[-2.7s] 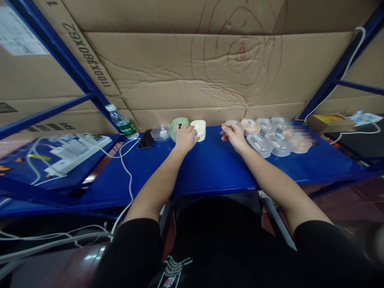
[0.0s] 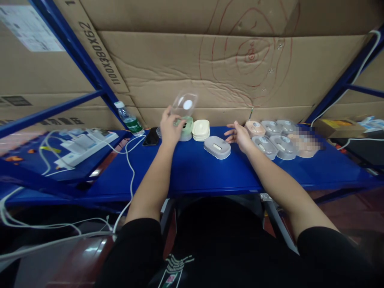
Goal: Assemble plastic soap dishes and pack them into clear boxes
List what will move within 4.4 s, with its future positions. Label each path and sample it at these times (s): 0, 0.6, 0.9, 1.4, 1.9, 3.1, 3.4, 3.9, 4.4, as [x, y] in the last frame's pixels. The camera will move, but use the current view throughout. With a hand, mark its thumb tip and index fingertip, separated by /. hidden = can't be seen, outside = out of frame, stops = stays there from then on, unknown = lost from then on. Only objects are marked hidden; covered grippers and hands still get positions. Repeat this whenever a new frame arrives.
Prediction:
clear plastic lid: [185, 104] [166, 123] [165, 128] [165, 128] [165, 129] [169, 127] [165, 128] stops
gray slotted soap dish: [217, 147] [217, 147] [217, 147] [217, 147] [217, 147] [216, 145] [218, 135] [223, 136] [232, 131]
cream soap dish tray: hidden hidden hidden hidden hidden hidden hidden [222, 136] [216, 125]
left hand: [183, 121]/[181, 120] [165, 127]/[164, 125] [163, 130]/[165, 125] [168, 130]/[167, 126] [169, 129]/[168, 129] [173, 125]/[172, 121] [209, 138]/[208, 128] [212, 143]/[217, 128] [211, 138]/[203, 131]
right hand: [235, 116]/[227, 126] [225, 123]/[225, 129] [225, 124]/[225, 129] [223, 126]/[224, 130] [223, 127]/[224, 131] [215, 156]/[212, 141] [219, 137]/[218, 134] [231, 121]/[218, 132] [239, 115]/[223, 125]

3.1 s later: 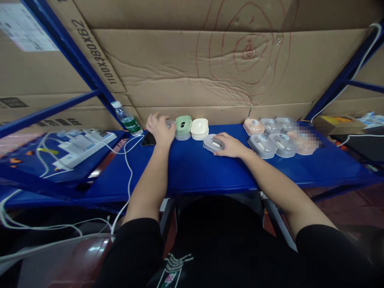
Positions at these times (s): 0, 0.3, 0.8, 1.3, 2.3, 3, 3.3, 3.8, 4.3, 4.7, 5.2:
gray slotted soap dish: [215, 144] [217, 134] [222, 135] [231, 129] [223, 129] [221, 131] [222, 128] [217, 132] [222, 127] [221, 131] [185, 107]
cream soap dish tray: hidden hidden [220, 134] [215, 123] [202, 117] [195, 122] [200, 123] stops
left hand: [172, 124]/[170, 120] [208, 137]/[207, 127] [211, 142]/[216, 127] [210, 137]/[202, 130] [203, 129]/[196, 129] [201, 131]/[201, 133] [202, 132]/[204, 133] [203, 136]/[206, 131] [205, 136]/[207, 124] [204, 133]/[209, 129] [186, 123]/[184, 119]
right hand: [214, 155]/[211, 139] [218, 135]/[217, 133] [230, 119]/[216, 131] [237, 113]/[222, 124] [232, 118]/[220, 128] [228, 121]/[219, 129] [230, 120]/[221, 127] [220, 122]/[215, 132] [233, 117]/[220, 127] [236, 115]/[218, 129] [227, 120]/[222, 129]

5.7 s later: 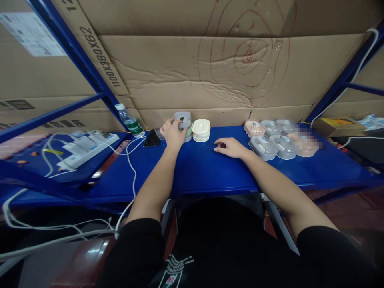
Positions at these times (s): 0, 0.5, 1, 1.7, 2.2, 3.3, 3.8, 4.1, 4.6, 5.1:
clear plastic lid: [263, 146] [263, 146] [256, 146] [247, 147] [239, 142] [219, 132] [225, 132] [173, 95] [161, 122] [163, 126]
gray slotted soap dish: [263, 149] [263, 149] [256, 149] [247, 150] [240, 146] [227, 149] stops
left hand: [185, 129]/[183, 124] [186, 131]/[184, 129] [189, 130]/[184, 128] [187, 128]/[183, 128] [188, 128]/[181, 124] [207, 131]/[210, 128] [217, 146]/[214, 137] [179, 116]/[173, 112] [163, 124]/[154, 122] [168, 129]/[162, 130]
right hand: [213, 149]/[212, 146] [215, 148]/[214, 143] [236, 129]/[240, 125] [226, 144]/[227, 132] [234, 151]/[235, 133] [225, 136]/[226, 128] [237, 117]/[238, 123] [235, 119]/[237, 122] [229, 130]/[230, 125] [228, 131]/[229, 126]

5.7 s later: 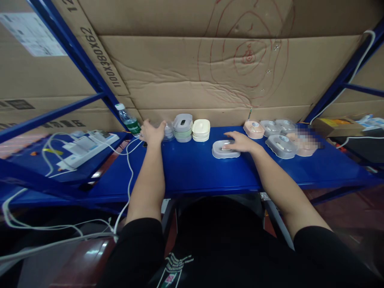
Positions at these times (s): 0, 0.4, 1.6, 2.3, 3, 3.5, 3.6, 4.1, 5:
gray slotted soap dish: [226, 149] [225, 153] [223, 134] [226, 131] [223, 134] stops
cream soap dish tray: hidden hidden [218, 134] [213, 125] [202, 126] stops
left hand: [165, 123]/[150, 120] [188, 122]/[181, 113] [222, 149]/[215, 125] [213, 140]/[209, 125] [208, 131]/[202, 127] [209, 133]/[203, 128] [209, 133]/[203, 128] [207, 134]/[203, 129] [205, 134]/[203, 130]
right hand: [222, 148]/[223, 135] [223, 162]/[217, 142] [226, 129]/[220, 123] [229, 125]/[225, 122] [225, 128]/[221, 125] [225, 127]/[221, 124] [225, 127]/[221, 124] [228, 126]/[221, 126] [227, 127]/[221, 127]

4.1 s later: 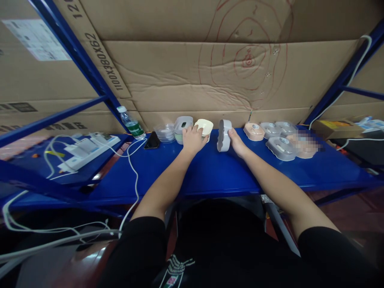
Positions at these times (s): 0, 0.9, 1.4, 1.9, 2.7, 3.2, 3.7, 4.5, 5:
gray slotted soap dish: [224, 135] [224, 136] [223, 136] [225, 133] [189, 110] [183, 122] stops
clear plastic lid: [254, 129] [254, 129] [254, 129] [254, 129] [252, 129] [250, 130] [251, 130] [229, 130] [175, 114]
left hand: [208, 136]/[204, 131] [206, 136]/[203, 132] [205, 136]/[204, 133] [217, 141]/[212, 132] [187, 124]/[189, 121] [182, 126]/[182, 123] [186, 129]/[184, 126] [211, 138]/[212, 128] [181, 120]/[178, 120]
right hand: [228, 128]/[222, 128] [228, 129]/[221, 129] [228, 129]/[221, 129] [231, 126]/[223, 126] [245, 129]/[253, 122] [242, 133]/[250, 126] [244, 133]/[251, 127] [244, 115]/[234, 126] [243, 120]/[245, 120]

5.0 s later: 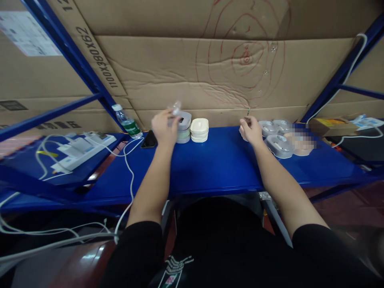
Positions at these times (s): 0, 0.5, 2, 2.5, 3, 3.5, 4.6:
clear plastic lid: [172, 112] [152, 120] [163, 128] stops
pink slotted soap dish: [246, 133] [249, 130] [235, 129] [233, 122] [225, 137] [219, 138] [220, 132]
cream soap dish tray: hidden hidden hidden [232, 128] [224, 136] [219, 136] [221, 134]
left hand: [178, 118]/[176, 118] [156, 126]/[156, 123] [164, 127]/[164, 123] [178, 122]/[174, 116] [213, 147]/[218, 138] [214, 150]/[215, 128] [212, 147]/[212, 122]
right hand: [241, 118]/[242, 118] [244, 130]/[251, 128] [235, 132]/[237, 126] [241, 121]/[238, 124] [231, 122]/[224, 131] [225, 129]/[226, 128] [233, 126]/[233, 126]

